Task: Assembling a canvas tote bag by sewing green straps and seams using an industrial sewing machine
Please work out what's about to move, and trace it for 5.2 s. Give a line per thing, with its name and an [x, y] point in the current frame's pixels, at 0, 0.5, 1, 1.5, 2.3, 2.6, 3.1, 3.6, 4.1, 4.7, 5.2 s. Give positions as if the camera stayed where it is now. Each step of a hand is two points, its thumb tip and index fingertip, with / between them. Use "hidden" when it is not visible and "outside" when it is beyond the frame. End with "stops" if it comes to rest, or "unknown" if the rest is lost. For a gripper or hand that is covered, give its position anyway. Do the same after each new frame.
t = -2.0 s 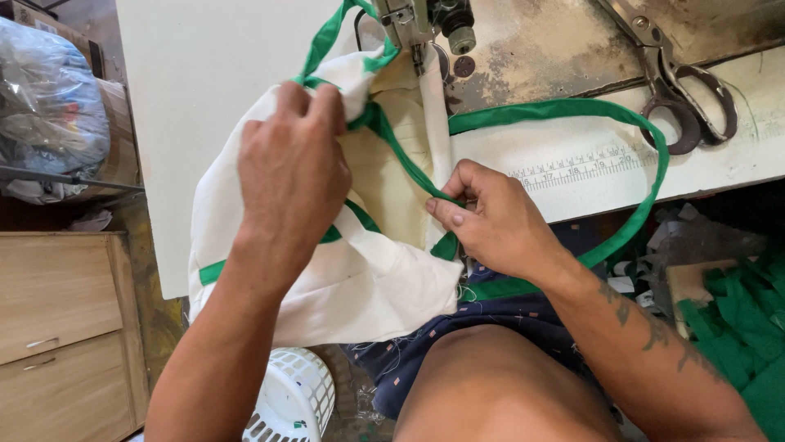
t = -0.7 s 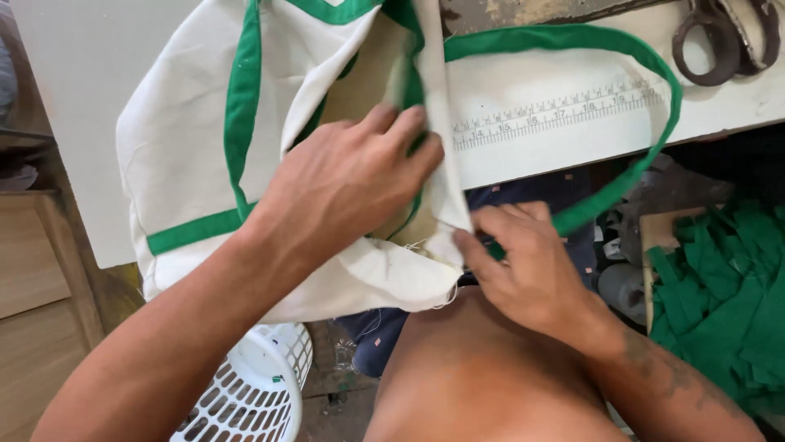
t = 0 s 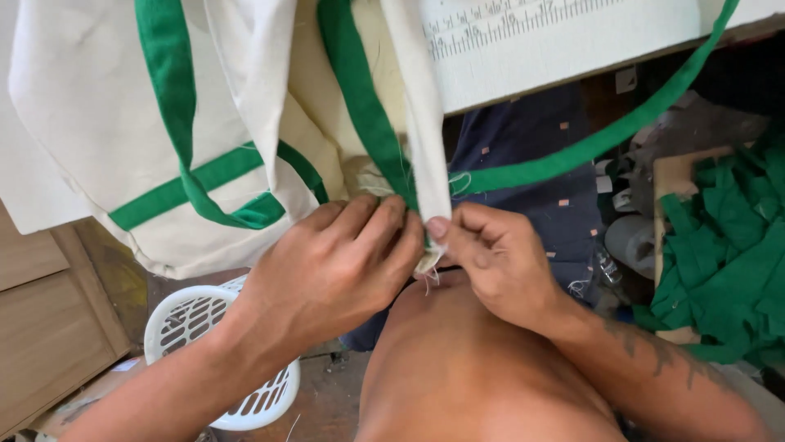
white canvas tote bag with green straps: [245, 98] [238, 102] [256, 96] [270, 106] [259, 115] [262, 114] [261, 113] [268, 105] [277, 103] [245, 98] [250, 97]
left hand: [397, 226]/[405, 220] [404, 166]/[363, 47] [408, 146]/[416, 132] [385, 232]/[390, 251] [390, 166]/[403, 141] [406, 213]/[423, 177] [404, 222]/[411, 179] [394, 204]/[407, 157] [411, 223]/[411, 165] [375, 124]/[359, 67] [396, 111]/outside
right hand: [437, 223]/[438, 246] [454, 224]/[486, 256] [464, 215]/[469, 213] [447, 218]/[467, 211] [448, 205]/[471, 214] [450, 210]/[468, 216] [454, 210]/[458, 205] [446, 215]/[465, 226] [435, 205]/[441, 223] [440, 196]/[451, 227] [433, 206]/[452, 237]

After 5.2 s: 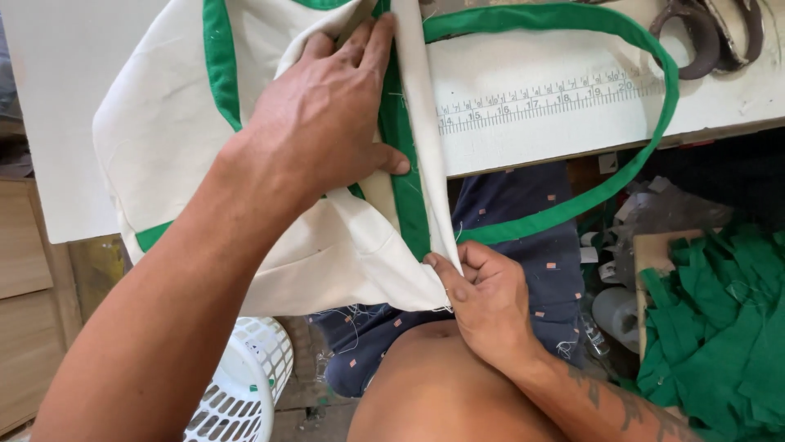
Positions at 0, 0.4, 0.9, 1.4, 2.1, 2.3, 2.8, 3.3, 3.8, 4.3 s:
white canvas tote bag with green straps: [288, 147] [284, 141] [275, 121] [267, 116] [263, 102] stops
left hand: [408, 171]/[380, 20] [420, 167]/[388, 18] [418, 176]/[386, 15] [424, 165]/[383, 3] [425, 176]/[380, 15] [423, 182]/[377, 28] [427, 184]/[383, 12] [407, 132]/[387, 6] [427, 175]/outside [423, 175]/[396, 4]
right hand: [432, 256]/[447, 286] [434, 261]/[458, 294] [423, 118]/[450, 110] [429, 137]/[430, 128] [377, 12]/outside [376, 24]/outside [393, 11]/outside [421, 112]/[427, 110] [428, 128]/[434, 115] [415, 121]/[434, 126]

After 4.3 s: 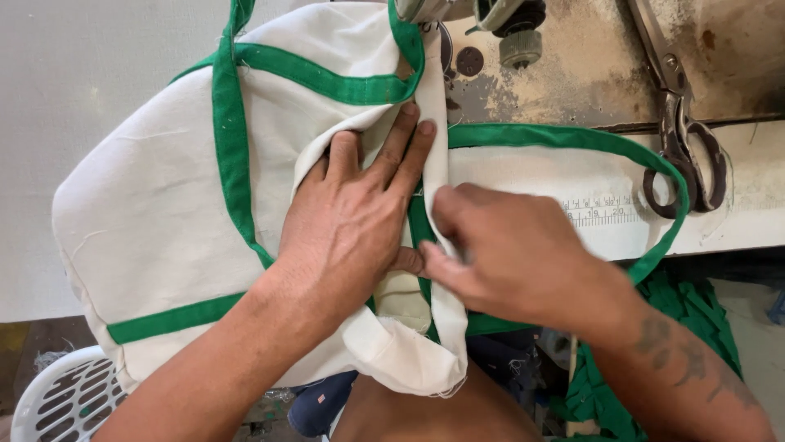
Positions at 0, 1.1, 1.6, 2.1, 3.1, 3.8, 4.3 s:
white canvas tote bag with green straps: [272, 196] [273, 179] [272, 181] [271, 177] [274, 187] [267, 192] [270, 195]
left hand: [428, 270]/[428, 121] [418, 202]/[405, 147] [414, 196]/[400, 147] [418, 197]/[412, 132] [412, 199]/[424, 139] [404, 152]/[385, 121] [390, 204]/[424, 128]
right hand: [433, 231]/[447, 230] [427, 205]/[434, 117] [427, 203]/[421, 124] [424, 209]/[432, 116] [543, 135]/[520, 106] [432, 193]/[423, 135] [436, 192]/[426, 133]

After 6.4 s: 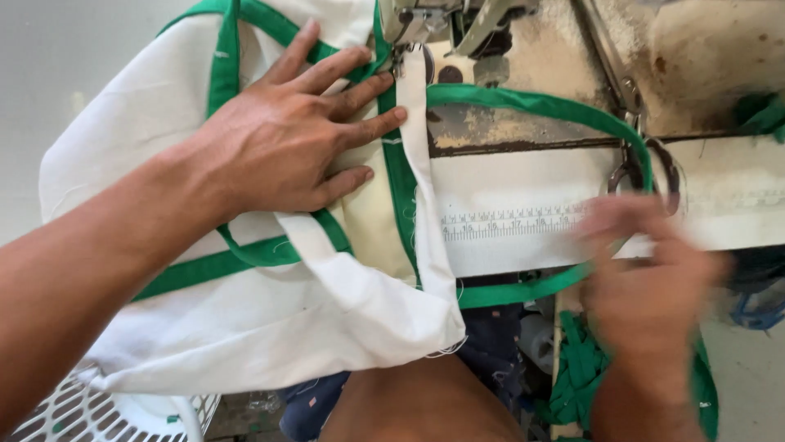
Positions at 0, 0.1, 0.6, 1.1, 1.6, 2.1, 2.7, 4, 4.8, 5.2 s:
white canvas tote bag with green straps: [270, 196] [268, 200] [259, 186] [260, 192] [267, 186] [268, 197] [258, 205] [264, 191] [257, 186] [257, 187]
left hand: [376, 180]/[406, 126] [390, 191]/[400, 163] [396, 203]/[387, 181] [402, 223]/[414, 168] [387, 217]/[399, 183] [394, 267]/[404, 216] [412, 277]/[398, 215] [413, 245]/[432, 184] [395, 197]/[408, 120] [391, 190]/[412, 125]
right hand: [601, 216]/[603, 222] [440, 279]/[477, 284] [437, 275]/[479, 321] [429, 294]/[463, 317] [427, 290]/[466, 310] [448, 306]/[479, 337] [434, 307]/[468, 334] [446, 218]/[460, 170] [420, 236]/[408, 149] [420, 227]/[406, 141]

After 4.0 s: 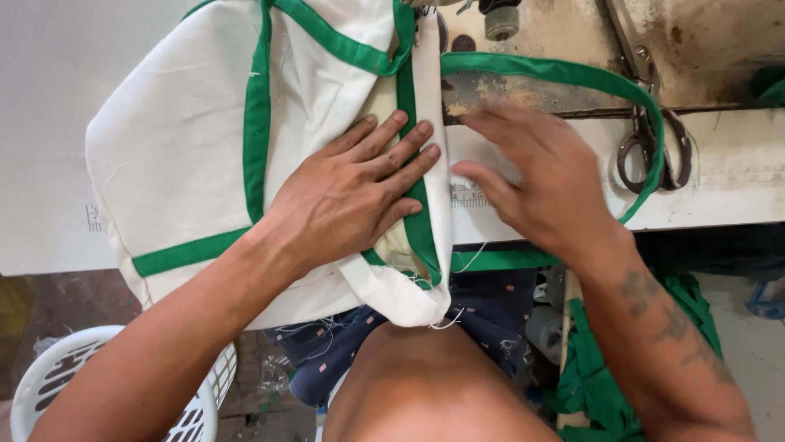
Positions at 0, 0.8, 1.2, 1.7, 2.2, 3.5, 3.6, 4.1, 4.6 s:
white canvas tote bag with green straps: [280, 153] [273, 148] [273, 151] [262, 128] [262, 74] [272, 133] [274, 136] [254, 139] [266, 171]
left hand: [420, 209]/[439, 150] [403, 161]/[416, 87] [399, 154]/[420, 93] [391, 116]/[417, 58] [368, 231]/[391, 182] [409, 203]/[416, 200] [422, 217]/[413, 213] [383, 245]/[405, 210] [384, 251]/[409, 216]
right hand: [452, 182]/[465, 135] [427, 203]/[416, 115] [427, 195]/[414, 109] [427, 163]/[419, 68] [429, 139]/[426, 31] [468, 254]/[481, 270] [445, 263]/[474, 277] [442, 259]/[447, 289] [461, 263]/[480, 296]

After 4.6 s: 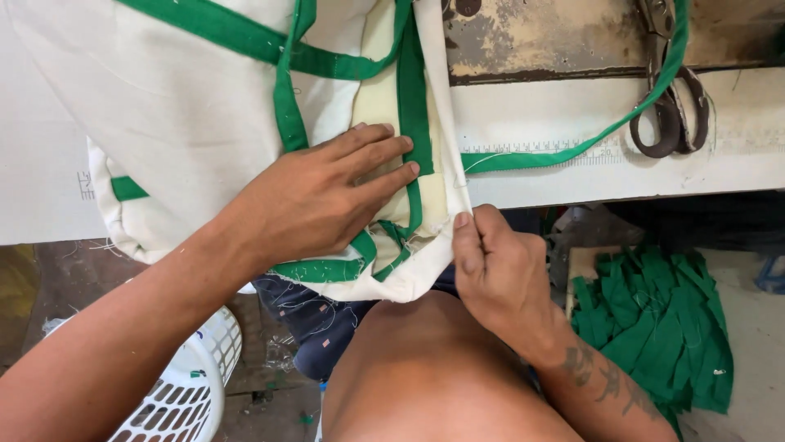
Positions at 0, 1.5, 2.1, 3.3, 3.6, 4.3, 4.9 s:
white canvas tote bag with green straps: [264, 117] [259, 103] [257, 101] [243, 108] [244, 97] stops
left hand: [387, 203]/[413, 166] [423, 177]/[435, 107] [424, 179]/[432, 100] [412, 111]/[396, 54] [391, 116]/[360, 47] [378, 156]/outside [399, 145]/[397, 44]
right hand: [466, 218]/[485, 251] [431, 245]/[461, 253] [421, 232]/[447, 179] [422, 167]/[418, 72] [426, 166]/[420, 71] [431, 163]/[414, 83] [431, 158]/[419, 71]

